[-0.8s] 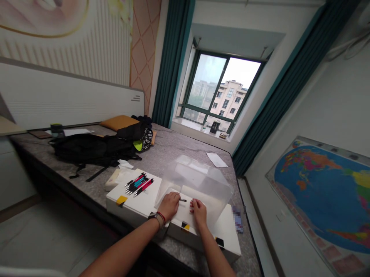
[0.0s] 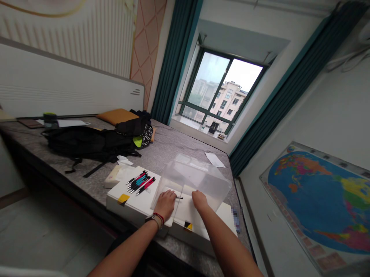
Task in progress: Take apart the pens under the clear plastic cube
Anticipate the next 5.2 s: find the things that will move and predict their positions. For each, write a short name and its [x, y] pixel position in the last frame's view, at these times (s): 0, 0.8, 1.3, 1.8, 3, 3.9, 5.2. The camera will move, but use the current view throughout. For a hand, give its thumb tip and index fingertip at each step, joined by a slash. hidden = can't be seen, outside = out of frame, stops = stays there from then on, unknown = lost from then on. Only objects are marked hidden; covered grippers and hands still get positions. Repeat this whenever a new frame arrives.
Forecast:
black-and-clear pen (barrel): [177, 198] [185, 202] [189, 199] [186, 193] [185, 196] [186, 205] [186, 202]
left hand: [174, 198]/[178, 197] [181, 201]/[185, 197] [185, 199]/[186, 197] [183, 196]/[184, 194] [181, 201]/[185, 202] [185, 200]/[184, 200] [186, 203]/[185, 200]
right hand: [198, 196]/[194, 197] [194, 198]/[190, 206] [197, 198]/[193, 206] [195, 199]/[192, 206] [193, 201]/[191, 207] [193, 200]/[190, 205] [190, 202]/[189, 202]

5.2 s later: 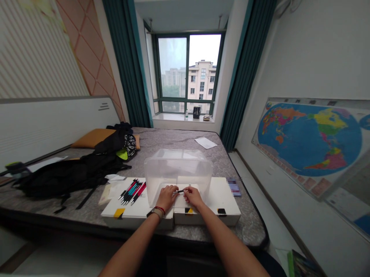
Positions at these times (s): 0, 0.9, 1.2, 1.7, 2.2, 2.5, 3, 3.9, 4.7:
black-and-clear pen (barrel): [180, 192] [180, 192] [178, 192] [175, 191] [174, 189] [173, 188] [172, 186] [180, 189] [181, 188]
left hand: [179, 193]/[179, 190] [180, 193]/[178, 193] [179, 193]/[177, 193] [174, 189]/[174, 193] [174, 192]/[174, 191] [173, 190]/[174, 192] [173, 189]/[175, 188] [177, 191]/[177, 192] [178, 192]/[178, 190]
right hand: [183, 190]/[184, 191] [184, 189]/[185, 194] [182, 190]/[184, 192] [180, 180]/[178, 182] unknown

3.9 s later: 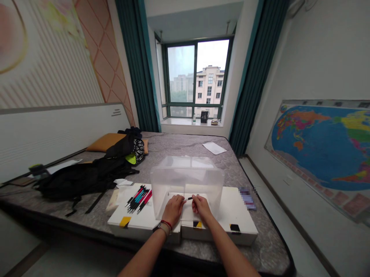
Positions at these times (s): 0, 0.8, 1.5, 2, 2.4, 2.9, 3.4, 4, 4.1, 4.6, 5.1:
right hand: [193, 194]/[193, 202] [189, 196]/[191, 204] [189, 198]/[192, 200] [189, 199]/[191, 199] [188, 200]/[190, 200] [188, 200]/[191, 199] [189, 200]/[191, 199] [193, 197]/[195, 195] stops

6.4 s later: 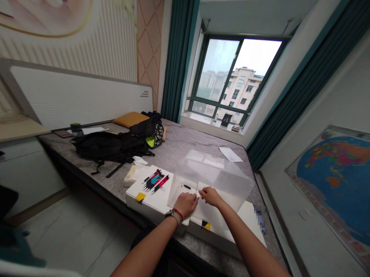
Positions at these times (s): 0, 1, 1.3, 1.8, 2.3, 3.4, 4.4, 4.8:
black-and-clear pen (barrel): [197, 198] [196, 197] [196, 196] [197, 196] [195, 193] [206, 198] [214, 201] [216, 202]
left hand: [199, 199]/[195, 201] [197, 200]/[195, 200] [197, 197]/[195, 200] [198, 197]/[196, 199] [192, 199]/[196, 197] [202, 195]/[198, 194] [207, 201]/[205, 201] [208, 204]/[206, 202]
right hand: [201, 191]/[201, 196] [190, 184]/[189, 186] [208, 187]/[205, 191] [209, 192]/[207, 195] [214, 196]/[214, 199] [214, 198]/[208, 201] [217, 199]/[213, 198] [221, 200]/[215, 199]

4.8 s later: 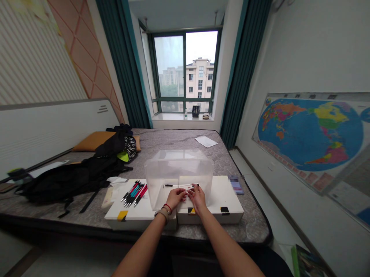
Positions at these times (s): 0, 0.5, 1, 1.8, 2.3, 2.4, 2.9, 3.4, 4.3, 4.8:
black-and-clear pen (barrel): [194, 187] [194, 187] [193, 186] [189, 191] [189, 194] [189, 193] [188, 193] [188, 192] [172, 185] [163, 192]
thin pen refill: [186, 190] [186, 190] [184, 190] [188, 184] [198, 180] [198, 180] hidden hidden hidden hidden
left hand: [188, 191]/[186, 191] [184, 187]/[184, 189] [184, 188]/[181, 189] [185, 183]/[187, 182] [196, 182]/[198, 181] [196, 182]/[198, 181] [195, 182]/[196, 183] [190, 179]/[192, 179] [170, 210]/[175, 205] [169, 213]/[174, 208]
right hand: [196, 184]/[193, 185] [195, 185]/[193, 185] [192, 186]/[191, 185] [185, 190]/[184, 193] [184, 194]/[184, 196] [185, 194]/[184, 195] [185, 192]/[185, 195] [185, 192]/[184, 195] [169, 186]/[171, 184] [173, 186]/[174, 188]

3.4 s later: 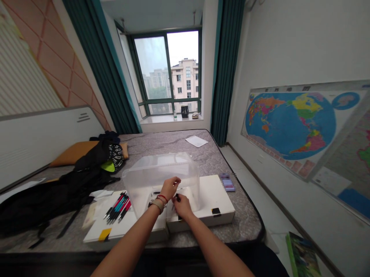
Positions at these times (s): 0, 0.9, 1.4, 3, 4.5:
black-and-clear pen (barrel): [177, 198] [160, 192] [150, 201] stops
left hand: [178, 184]/[181, 183] [157, 221]/[162, 215] [156, 224]/[162, 218] unknown
right hand: [174, 198]/[173, 202] [156, 195]/[159, 192] [160, 193]/[162, 196] [179, 194]/[179, 198] [178, 191]/[180, 201]

